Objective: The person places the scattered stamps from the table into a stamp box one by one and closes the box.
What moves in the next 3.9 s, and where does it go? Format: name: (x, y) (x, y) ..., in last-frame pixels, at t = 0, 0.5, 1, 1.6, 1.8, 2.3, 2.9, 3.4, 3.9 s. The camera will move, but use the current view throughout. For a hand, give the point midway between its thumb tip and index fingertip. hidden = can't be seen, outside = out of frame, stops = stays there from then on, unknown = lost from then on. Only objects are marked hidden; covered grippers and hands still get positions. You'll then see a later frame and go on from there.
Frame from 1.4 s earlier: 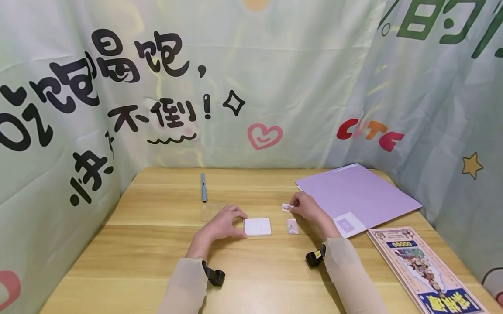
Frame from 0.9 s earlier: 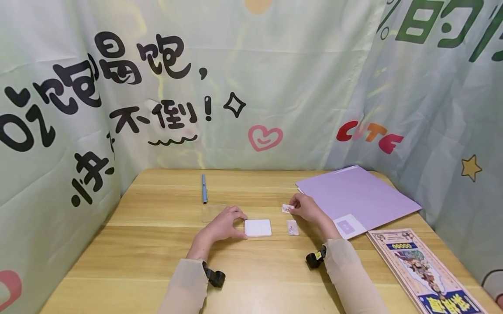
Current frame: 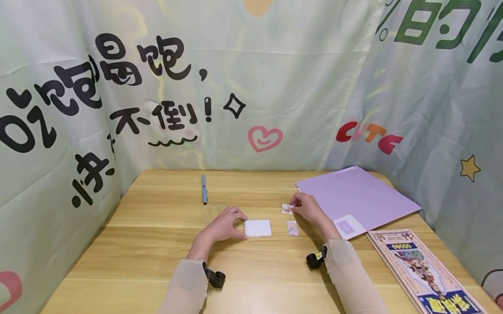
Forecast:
white stamp with red-orange picture: (288, 209) (288, 210) (285, 210) (275, 212) (271, 214) (261, 220) (254, 226) stops
right hand: (296, 208) (296, 208) (293, 209) (283, 212) (279, 213) (268, 218) (260, 223) stops

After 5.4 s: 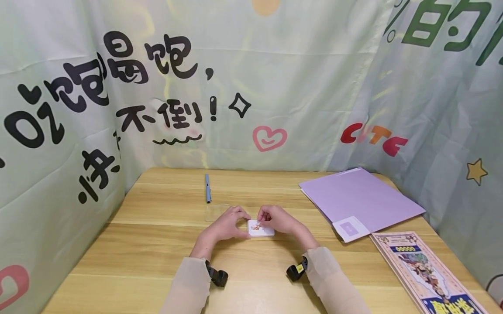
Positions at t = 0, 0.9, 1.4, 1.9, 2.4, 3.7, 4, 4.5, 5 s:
pale purple stamp: (297, 232) (297, 232) (297, 232) (297, 232) (296, 229) (296, 229) (296, 228) (291, 226) (282, 226)
right hand: (264, 224) (263, 226) (268, 222) (286, 222) (300, 226) (302, 225) (302, 223) (299, 222) (289, 221)

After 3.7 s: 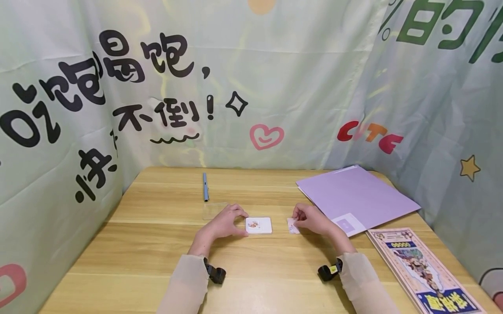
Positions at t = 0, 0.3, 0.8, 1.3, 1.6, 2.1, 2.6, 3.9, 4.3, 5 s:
pale purple stamp: (293, 226) (293, 225) (288, 223) (279, 223) (274, 224) (268, 224) stops
right hand: (299, 222) (299, 221) (296, 219) (287, 219) (281, 219) (276, 219) stops

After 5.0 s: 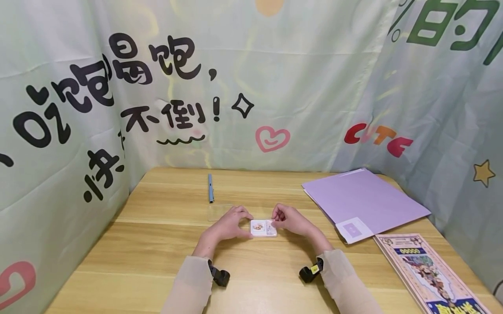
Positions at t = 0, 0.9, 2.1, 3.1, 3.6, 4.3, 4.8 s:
right hand: (277, 223) (276, 223) (277, 221) (258, 211) (238, 210) (231, 215) (241, 212)

